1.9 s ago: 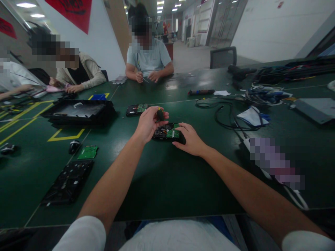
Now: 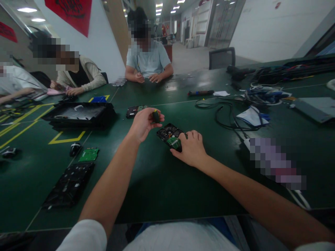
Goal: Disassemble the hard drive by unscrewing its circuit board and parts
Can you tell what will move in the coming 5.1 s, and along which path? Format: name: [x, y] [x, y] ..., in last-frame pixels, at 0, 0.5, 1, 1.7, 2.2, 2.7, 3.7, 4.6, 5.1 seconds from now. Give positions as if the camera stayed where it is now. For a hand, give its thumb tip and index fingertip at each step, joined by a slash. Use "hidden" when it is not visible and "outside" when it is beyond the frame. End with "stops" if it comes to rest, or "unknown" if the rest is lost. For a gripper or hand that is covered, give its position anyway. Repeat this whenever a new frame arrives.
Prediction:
black hard drive with green circuit board: [172, 137] [181, 134] [185, 130] [178, 131] stops
left hand: [156, 110]/[160, 112] [157, 111]/[161, 114] [158, 111]/[161, 114] [153, 103]/[157, 109] [151, 99]/[155, 106] [162, 108]/[160, 107] [163, 108]/[161, 108] [160, 108]/[157, 109] [160, 108]/[158, 108]
right hand: [170, 150]/[178, 140] [178, 143]/[187, 136] [181, 139]/[191, 132] [174, 145]/[181, 136] [179, 141]/[177, 134] stops

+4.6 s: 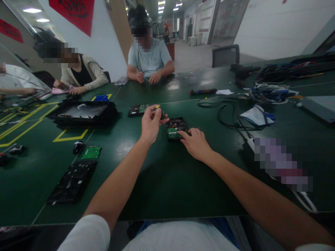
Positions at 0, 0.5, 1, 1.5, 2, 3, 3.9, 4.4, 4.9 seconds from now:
black and yellow screwdriver: [161, 115] [161, 115] [163, 115] [166, 115] [167, 115] [168, 116] [168, 117] [167, 120] [164, 120]
left hand: [162, 107]/[159, 107] [162, 107]/[160, 107] [164, 108]/[162, 107] [170, 112]/[166, 109] [171, 113]/[168, 108] [172, 113]/[167, 110] [169, 110]/[170, 111] [167, 110]/[169, 112] [164, 111]/[166, 114]

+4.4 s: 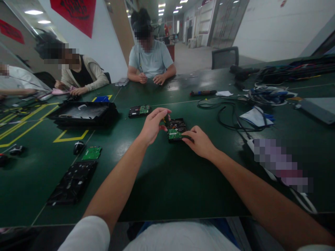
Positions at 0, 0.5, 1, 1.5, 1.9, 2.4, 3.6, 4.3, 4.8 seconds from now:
black and yellow screwdriver: [167, 121] [165, 121] [163, 121] [166, 121] [164, 121] stops
left hand: [168, 111]/[169, 113] [164, 112]/[166, 115] [161, 109]/[163, 112] [167, 110]/[170, 113] [165, 110]/[163, 113] [164, 110]/[167, 112] [165, 111]/[164, 113] [160, 111]/[164, 114] [162, 111]/[166, 116]
right hand: [184, 139]/[182, 134] [185, 136]/[182, 135] [185, 134]/[183, 135] stops

